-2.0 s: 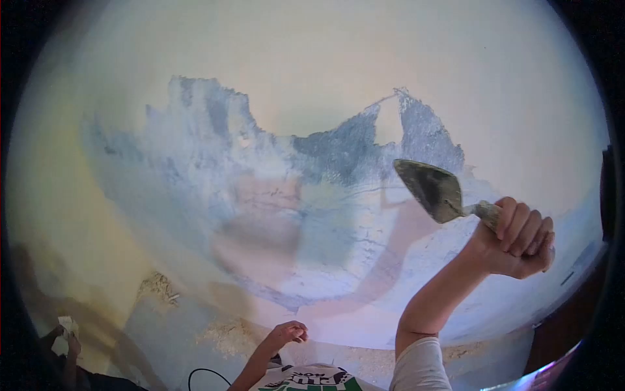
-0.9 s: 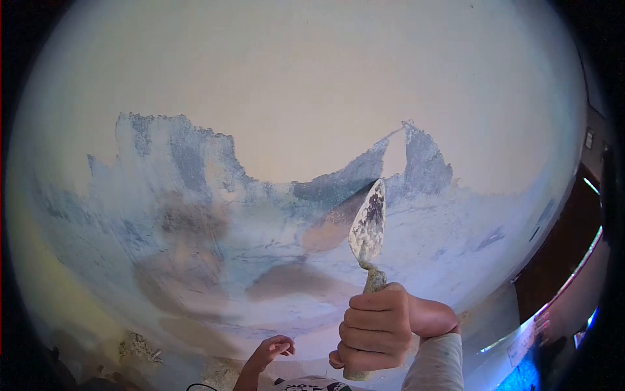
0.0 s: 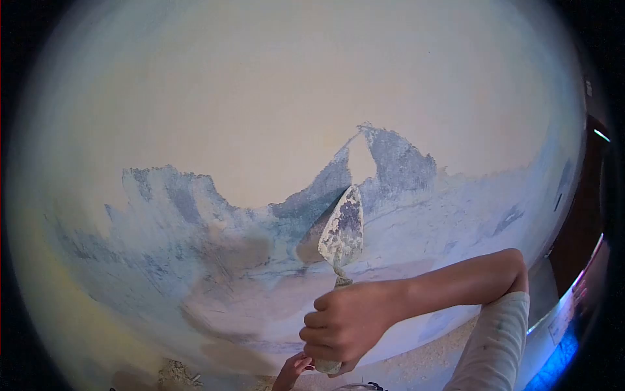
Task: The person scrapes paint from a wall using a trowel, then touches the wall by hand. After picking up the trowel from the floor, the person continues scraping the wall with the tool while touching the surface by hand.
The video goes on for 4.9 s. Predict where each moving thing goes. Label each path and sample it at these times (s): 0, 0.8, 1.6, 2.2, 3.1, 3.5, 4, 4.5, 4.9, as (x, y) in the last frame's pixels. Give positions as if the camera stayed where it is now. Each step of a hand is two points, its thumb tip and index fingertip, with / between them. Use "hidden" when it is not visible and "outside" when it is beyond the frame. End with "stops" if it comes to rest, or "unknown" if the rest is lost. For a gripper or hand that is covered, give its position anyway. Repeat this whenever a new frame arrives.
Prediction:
pointed metal trowel: (340, 252) (331, 271) (334, 269) (337, 267) (344, 248) (338, 276) (337, 270) (338, 266) (339, 251)
left hand: (306, 355)/(310, 357) (312, 365)/(316, 365) (313, 359)/(317, 358) (314, 356)/(318, 354) (320, 355)/(325, 352) (317, 354)/(323, 353) (322, 352)/(327, 350) (323, 354)/(329, 348) (326, 361)/(331, 354)
right hand: (329, 359)/(329, 335) (345, 373)/(333, 347) (334, 361)/(338, 343) (329, 359)/(342, 345) (340, 350)/(352, 326) (340, 381)/(352, 362) (337, 361)/(352, 342) (335, 359)/(348, 345) (327, 343)/(341, 328)

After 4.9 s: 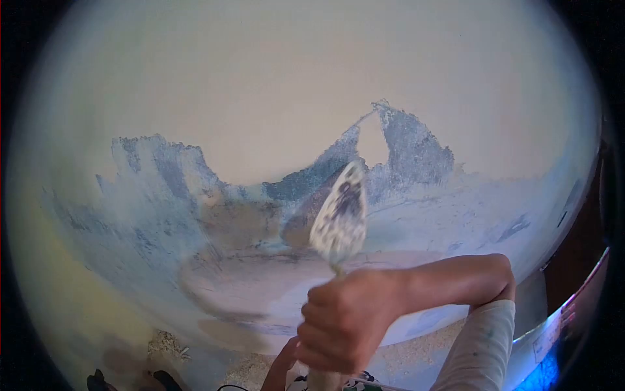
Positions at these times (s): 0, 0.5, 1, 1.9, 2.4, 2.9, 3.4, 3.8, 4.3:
pointed metal trowel: (337, 244) (337, 235) (337, 233) (331, 250) (322, 263) (335, 263) (341, 258) (338, 262) (338, 264)
right hand: (312, 346)/(330, 333) (310, 351)/(323, 337) (308, 341)/(330, 328) (314, 347)/(327, 334) (308, 365)/(323, 349) (317, 371)/(338, 349) (324, 360)/(338, 345) (312, 359)/(337, 346) (317, 367)/(327, 354)

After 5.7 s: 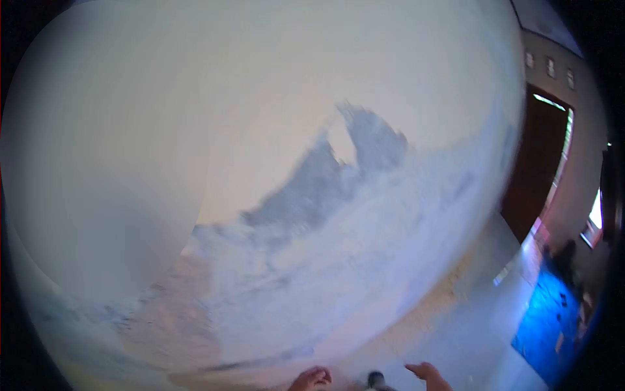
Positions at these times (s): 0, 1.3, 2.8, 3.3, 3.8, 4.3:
pointed metal trowel: hidden outside (443, 328) (430, 292) (355, 262) (341, 238)
left hand: (323, 372)/(329, 374) outside (291, 146)/(334, 80) (241, 79)/(265, 37) (236, 80)/(262, 41) (238, 78)/(253, 43)
right hand: (406, 375)/(417, 374) outside (458, 350)/(444, 343) (426, 326)/(426, 301) (359, 305)/(367, 278) (336, 294)/(347, 263)

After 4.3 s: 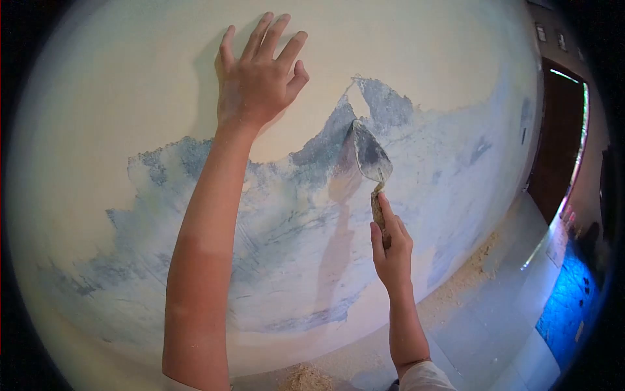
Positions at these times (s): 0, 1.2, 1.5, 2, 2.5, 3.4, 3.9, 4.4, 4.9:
pointed metal trowel: (376, 176) (371, 180) (372, 181) (414, 278) (466, 352) (489, 328) (480, 335) (462, 346) (459, 358)
left hand: (295, 60)/(302, 36) (295, 59)/(301, 35) (295, 60)/(300, 34) (295, 60)/(302, 34) (384, 267)/(400, 250) (479, 326)/(478, 319) (471, 333)/(469, 331) (448, 348)/(448, 346) (446, 361)/(445, 363)
right hand: (375, 226)/(382, 195) (366, 229)/(376, 197) (369, 228)/(377, 196) (403, 310)/(407, 295) (455, 369)/(454, 361) (497, 358)/(479, 345) (476, 362)/(471, 352) (470, 368)/(461, 364) (473, 378)/(460, 377)

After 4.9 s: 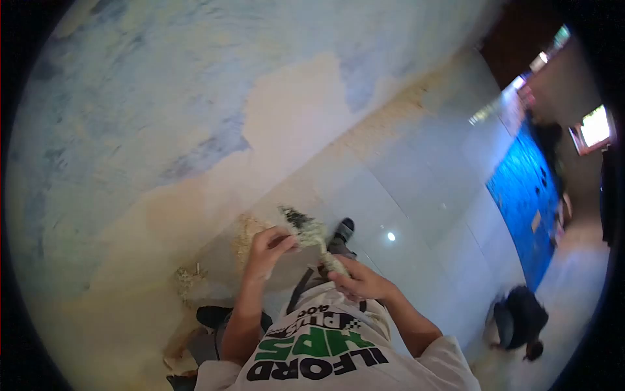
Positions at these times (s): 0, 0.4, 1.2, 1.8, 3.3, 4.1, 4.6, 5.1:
pointed metal trowel: (314, 239) (312, 275) (416, 242) (439, 247) (258, 84) (212, 5) (191, 0) outside
left hand: (296, 242)/(297, 244) (293, 269)/(293, 270) (415, 269)/(416, 264) (437, 269)/(438, 267) (254, 150)/(258, 139) (95, 115)/(97, 105) (109, 99)/(107, 95) (104, 103)/(110, 99)
right hand: (332, 277)/(321, 267) (325, 307)/(316, 300) (419, 304)/(421, 283) (477, 262)/(486, 231) (280, 121)/(269, 96) (200, 37)/(218, 3) (184, 35)/(195, 3) (169, 22)/outside

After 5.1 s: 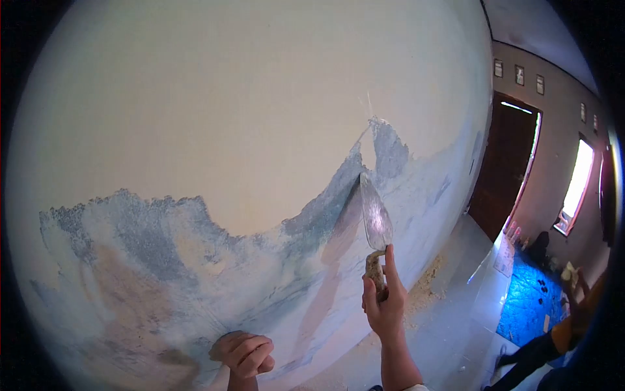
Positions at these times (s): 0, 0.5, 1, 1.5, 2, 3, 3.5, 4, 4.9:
pointed metal trowel: (379, 240) (379, 240) (385, 222) (384, 223) (389, 210) (384, 227) (377, 257) (385, 238) (394, 231)
right hand: (366, 280)/(386, 247) (368, 282)/(387, 247) (374, 273)/(393, 234) (373, 272)/(392, 232) (381, 268)/(401, 222) (376, 277)/(402, 230) (369, 305)/(391, 263) (373, 289)/(393, 252) (381, 280)/(401, 243)

